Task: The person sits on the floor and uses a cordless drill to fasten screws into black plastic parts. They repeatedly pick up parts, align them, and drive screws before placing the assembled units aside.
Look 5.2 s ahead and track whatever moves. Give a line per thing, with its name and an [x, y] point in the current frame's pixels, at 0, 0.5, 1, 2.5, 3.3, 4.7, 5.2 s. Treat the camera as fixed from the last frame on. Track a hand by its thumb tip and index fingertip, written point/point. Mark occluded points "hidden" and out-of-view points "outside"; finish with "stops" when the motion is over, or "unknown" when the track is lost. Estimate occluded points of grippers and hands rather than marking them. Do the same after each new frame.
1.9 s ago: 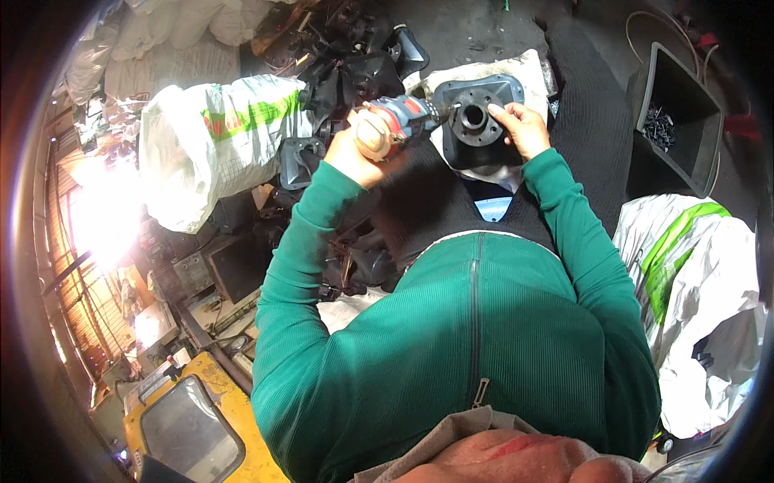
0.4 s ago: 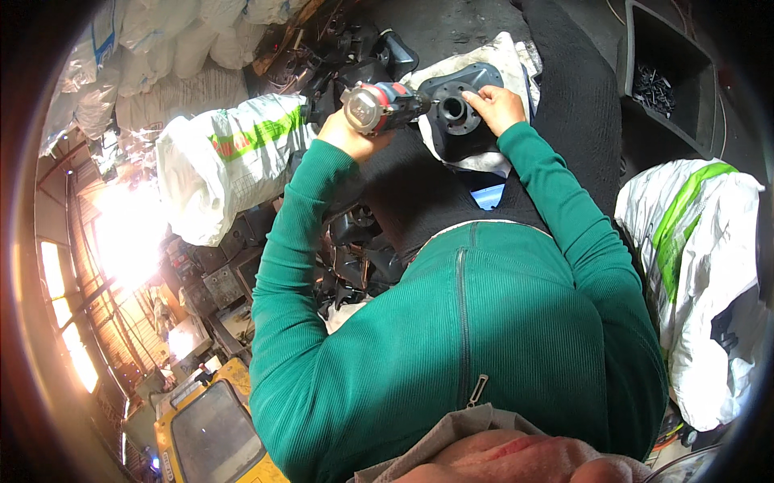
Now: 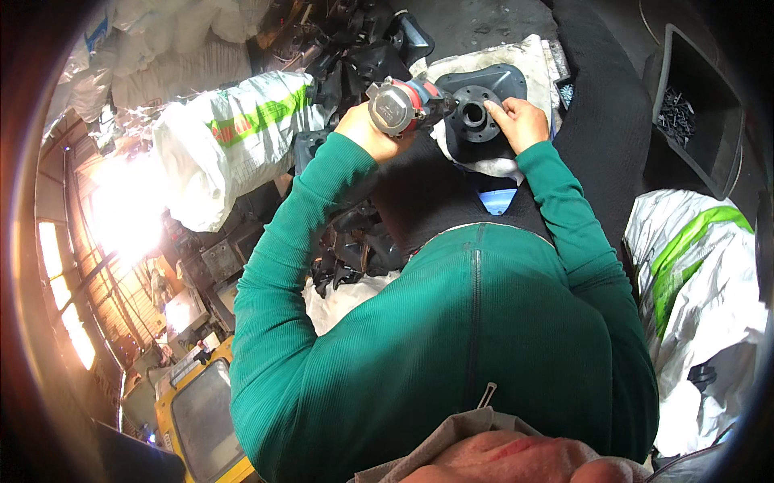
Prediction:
blue and red cordless drill: [405, 105] [408, 102] [434, 188] [396, 188] [412, 151] [406, 136] [405, 140]
handful of small silver screws: hidden hidden [527, 154] [518, 171] hidden hidden hidden
left hand: [411, 138]/[406, 108] [420, 136]/[409, 104] [443, 227]/[436, 189] [410, 227]/[402, 184] [413, 181]/[408, 156] [411, 178]/[411, 138] [406, 179]/[409, 145]
right hand: [486, 107]/[506, 117] [488, 103]/[507, 113] [526, 132]/[502, 119] [505, 144]/[493, 149] [498, 112]/[506, 123] [496, 114]/[509, 125] [496, 98]/[499, 118]

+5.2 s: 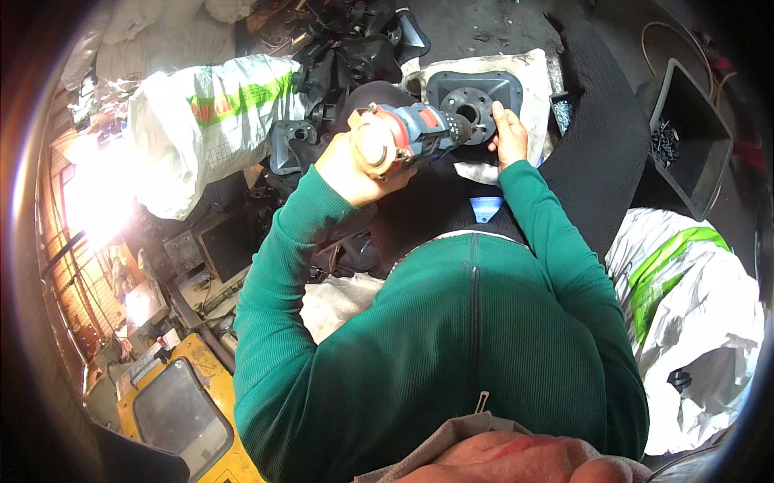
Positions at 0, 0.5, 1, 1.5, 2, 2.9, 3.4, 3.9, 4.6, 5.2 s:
blue and red cordless drill: [404, 134] [385, 135] [386, 128] [437, 107] [454, 107] [433, 193] [426, 197] [430, 204] [427, 156] [445, 130]
left hand: [402, 175]/[407, 139] [388, 175]/[387, 135] [391, 167]/[392, 128] [430, 141]/[428, 109] [451, 129]/[444, 106] [439, 234]/[440, 188] [428, 232]/[425, 179] [414, 238]/[424, 183] [427, 192]/[423, 156] [438, 165]/[439, 137]
right hand: [494, 104]/[493, 124] [503, 109]/[495, 126] [502, 112]/[499, 125] [497, 111]/[495, 128] [492, 114]/[490, 131] [538, 128]/[524, 114] [506, 142]/[510, 117] [496, 148]/[493, 128] [518, 117]/[508, 114] [490, 96]/[495, 113]

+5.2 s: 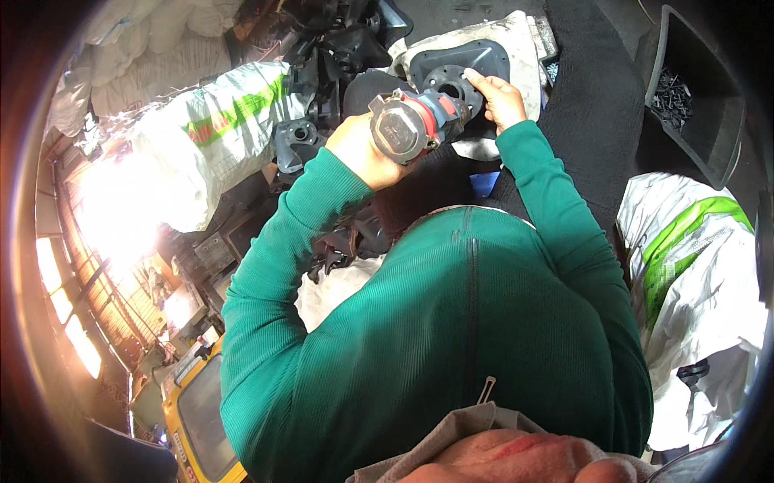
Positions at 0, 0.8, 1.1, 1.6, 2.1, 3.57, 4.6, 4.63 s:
blue and red cordless drill: [415, 122] [416, 131] [408, 177] [400, 207] [390, 201] [364, 179] [392, 155] [392, 157]
handful of small silver screws: hidden hidden [514, 129] [500, 142] [490, 144] [497, 145] hidden hidden
left hand: [412, 159]/[411, 130] [414, 166]/[415, 136] [423, 211]/[420, 177] [418, 238]/[404, 189] [405, 232]/[391, 180] [381, 205]/[372, 179] [393, 181]/[391, 143] [392, 180]/[391, 142]
right hand: [468, 73]/[477, 90] [487, 68]/[483, 77] [519, 105]/[494, 88] [499, 118]/[479, 102] [487, 126]/[476, 110] [496, 121]/[482, 110] [471, 82]/[481, 102] [470, 82]/[482, 103]

